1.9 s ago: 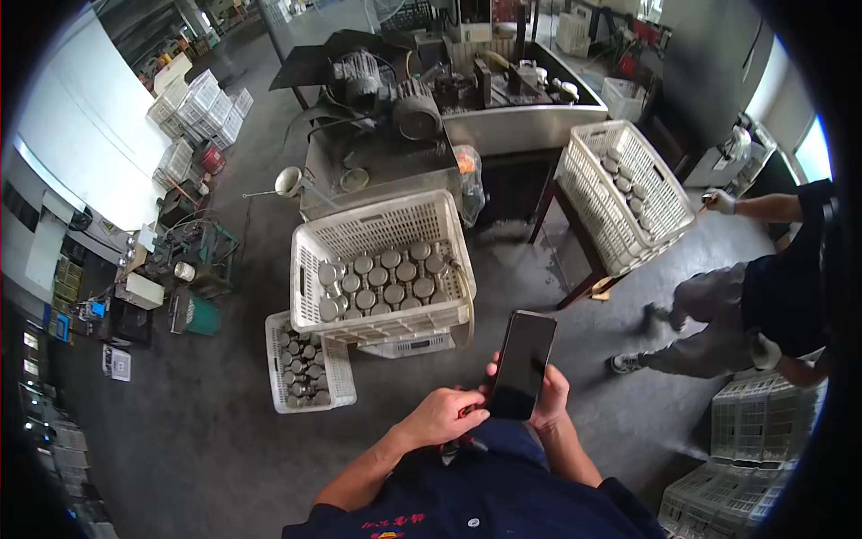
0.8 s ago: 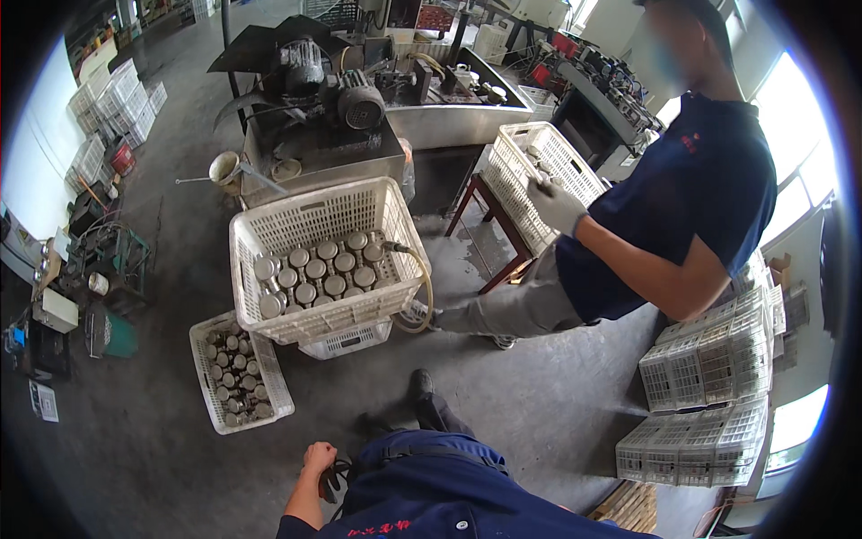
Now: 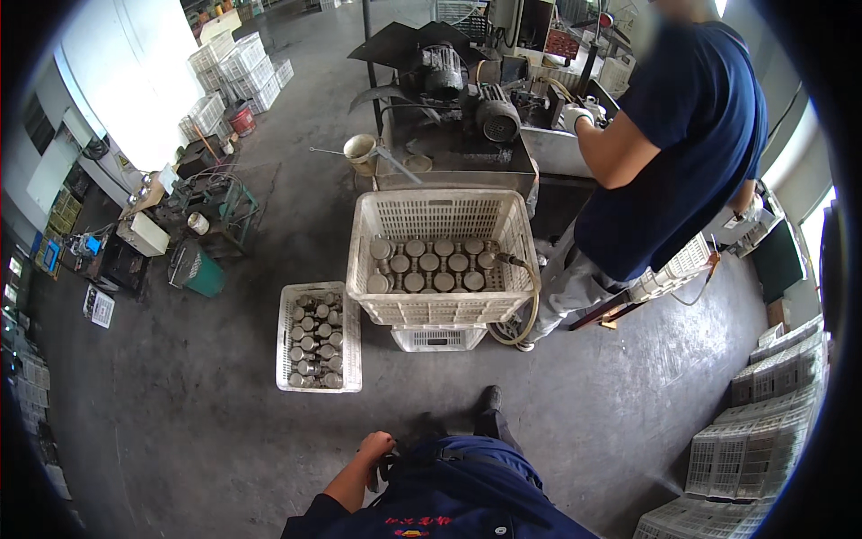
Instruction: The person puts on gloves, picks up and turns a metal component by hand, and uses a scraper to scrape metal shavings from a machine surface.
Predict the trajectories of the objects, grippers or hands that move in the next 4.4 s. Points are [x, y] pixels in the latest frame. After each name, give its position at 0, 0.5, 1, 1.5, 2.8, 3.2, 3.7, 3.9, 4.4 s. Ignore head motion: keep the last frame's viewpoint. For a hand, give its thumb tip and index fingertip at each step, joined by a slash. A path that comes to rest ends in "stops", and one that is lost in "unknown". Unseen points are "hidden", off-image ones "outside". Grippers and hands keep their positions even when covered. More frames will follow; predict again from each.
red and black work gloves: hidden hidden hidden hidden [468, 380] [419, 407] [377, 454] hidden hidden
left hand: [395, 442]/[391, 442] [397, 437]/[394, 438] [395, 435]/[392, 434] [403, 418]/[398, 419] [467, 411]/[475, 397] [409, 404]/[410, 397] [376, 441]/[375, 436] [384, 441]/[382, 436] [383, 441]/[381, 437]
right hand: [526, 470]/[515, 470] [528, 468]/[515, 470] [524, 482]/[513, 483] [528, 498]/[527, 499] [480, 406]/[466, 409] [533, 426]/[512, 408] unknown

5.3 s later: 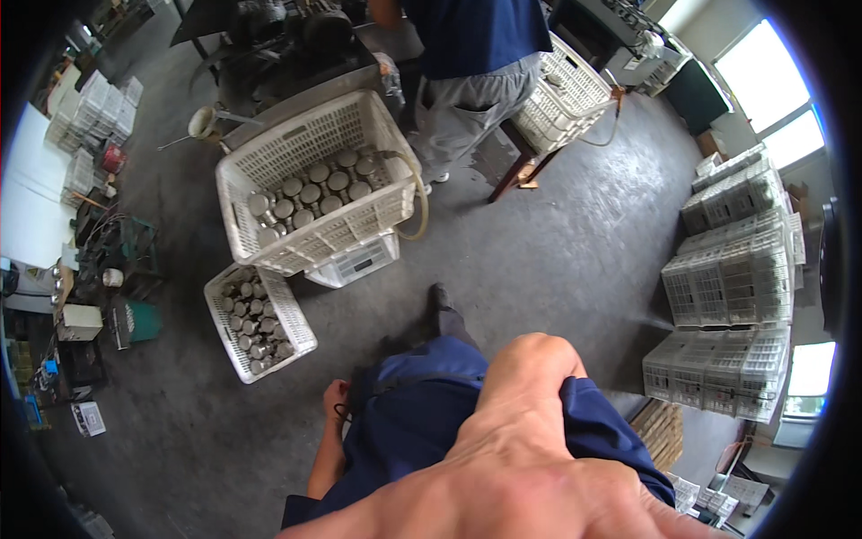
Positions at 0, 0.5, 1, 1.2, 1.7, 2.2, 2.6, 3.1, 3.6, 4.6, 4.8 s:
red and black work gloves: hidden hidden [355, 367] [369, 354] [477, 270] [557, 209] [633, 162] [635, 126] [616, 104] [583, 89] [580, 78]
left hand: [347, 384]/[344, 382] [344, 385]/[344, 384] [348, 362]/[344, 358] [370, 343]/[365, 337] [480, 259]/[474, 251] [559, 210]/[553, 204] [629, 165]/[630, 158] [635, 129]/[632, 123] [618, 104]/[613, 105] [585, 89]/[580, 93] [582, 77]/[579, 81]

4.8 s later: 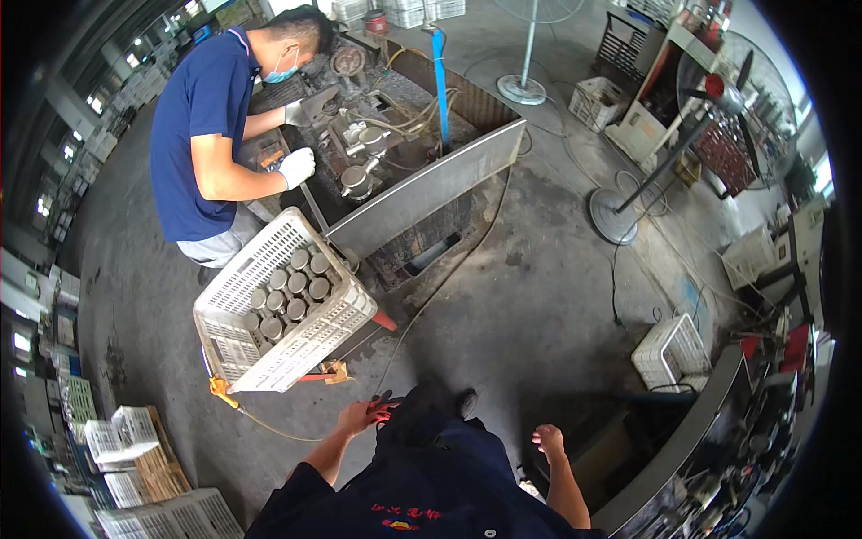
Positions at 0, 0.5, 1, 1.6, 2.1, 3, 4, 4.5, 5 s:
red and black work gloves: [380, 411] [396, 370] [405, 335] [425, 258] [421, 205] [388, 237] [393, 246] stops
left hand: [380, 415]/[375, 409] [399, 374]/[393, 371] [401, 340]/[398, 337] [418, 274]/[414, 270] [406, 212]/[402, 206] [378, 225]/[374, 224] stops
right hand: [536, 426]/[534, 428] [524, 379]/[525, 379] [530, 314]/[532, 321] [520, 202]/[522, 210] [494, 122]/[492, 115] [483, 126]/[482, 122] stops

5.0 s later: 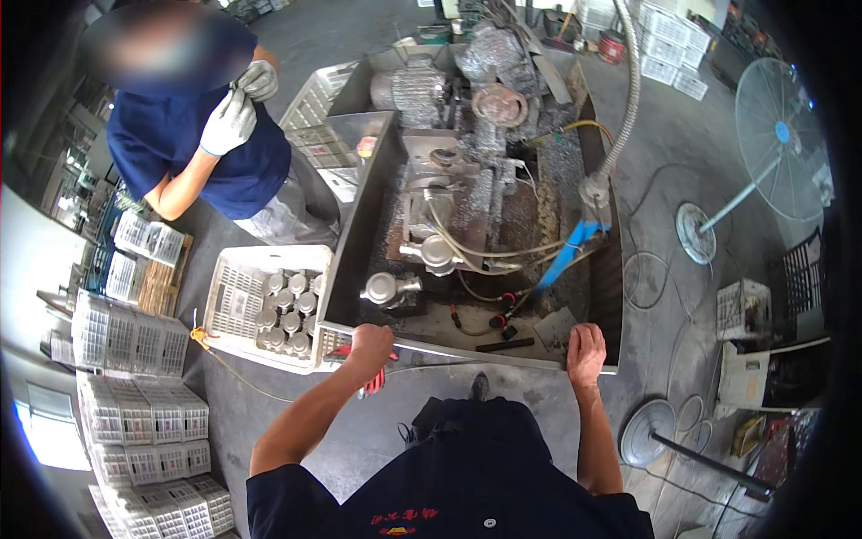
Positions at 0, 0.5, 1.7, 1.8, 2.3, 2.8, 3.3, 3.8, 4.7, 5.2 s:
red and black work gloves: [372, 376] [369, 377] [362, 356] [363, 355] [361, 356] [361, 354] [362, 351] [365, 349] [386, 382] [386, 384]
left hand: [381, 344]/[379, 341] [388, 348]/[385, 341] [395, 346]/[397, 340] [396, 348]/[398, 341] [398, 346]/[399, 340] [396, 346]/[397, 341] [396, 352]/[399, 341] stops

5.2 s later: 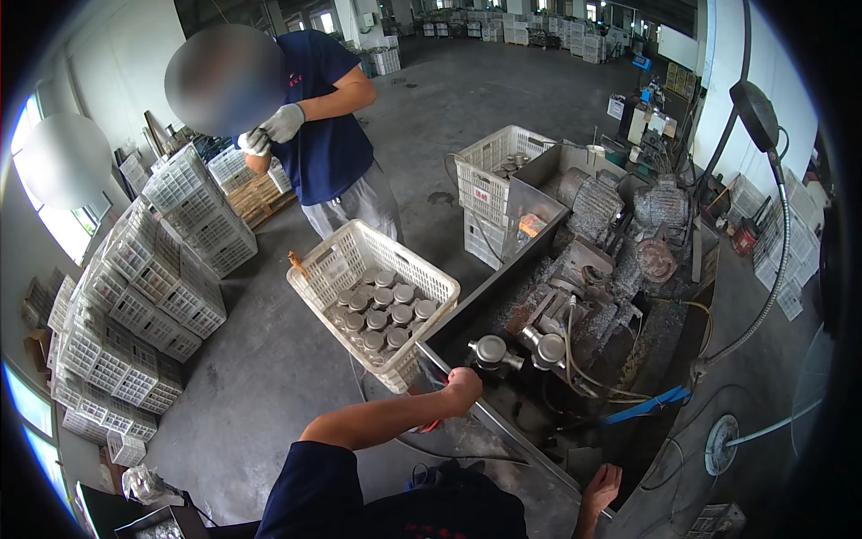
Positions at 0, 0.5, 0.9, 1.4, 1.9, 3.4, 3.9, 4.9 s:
red and black work gloves: [430, 423] [430, 424] [425, 421] [426, 419] [427, 418] [468, 427] [453, 415] [462, 412]
left hand: [454, 401]/[459, 397] [453, 402]/[458, 398] [451, 403]/[451, 392] [451, 397]/[450, 392] [452, 391]/[451, 392] [455, 414]/[458, 405] [476, 380]/[476, 372] [492, 388]/[481, 378]

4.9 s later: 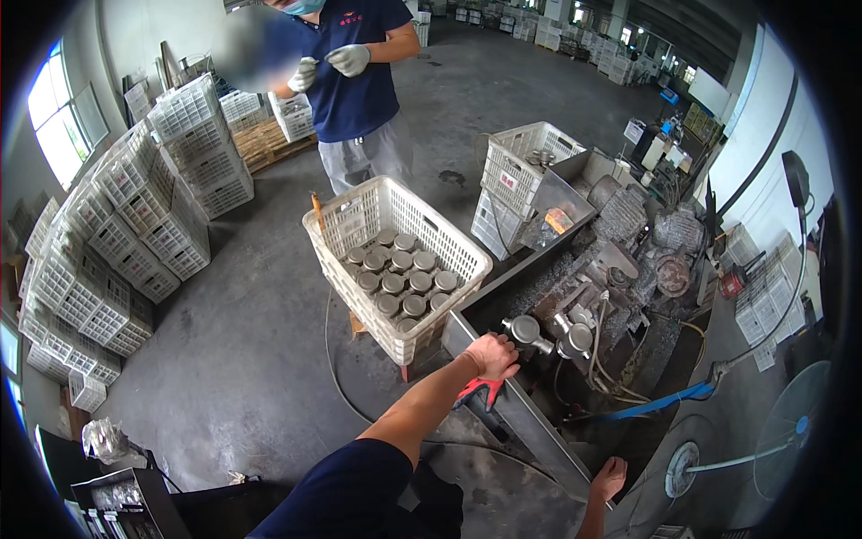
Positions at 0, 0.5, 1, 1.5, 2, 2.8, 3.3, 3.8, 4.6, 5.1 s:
red and black work gloves: [481, 391] [473, 392] [472, 389] [471, 386] [471, 388] [473, 387] [474, 387] [521, 436] [512, 528] outside
right hand: [612, 459]/[611, 462] [610, 460]/[609, 461] [608, 461]/[608, 462] [606, 460]/[606, 462] [606, 460]/[606, 462] [607, 460]/[606, 462] [608, 460]/[608, 460] [588, 458]/[600, 455] [514, 528]/[515, 532] [490, 537]/outside

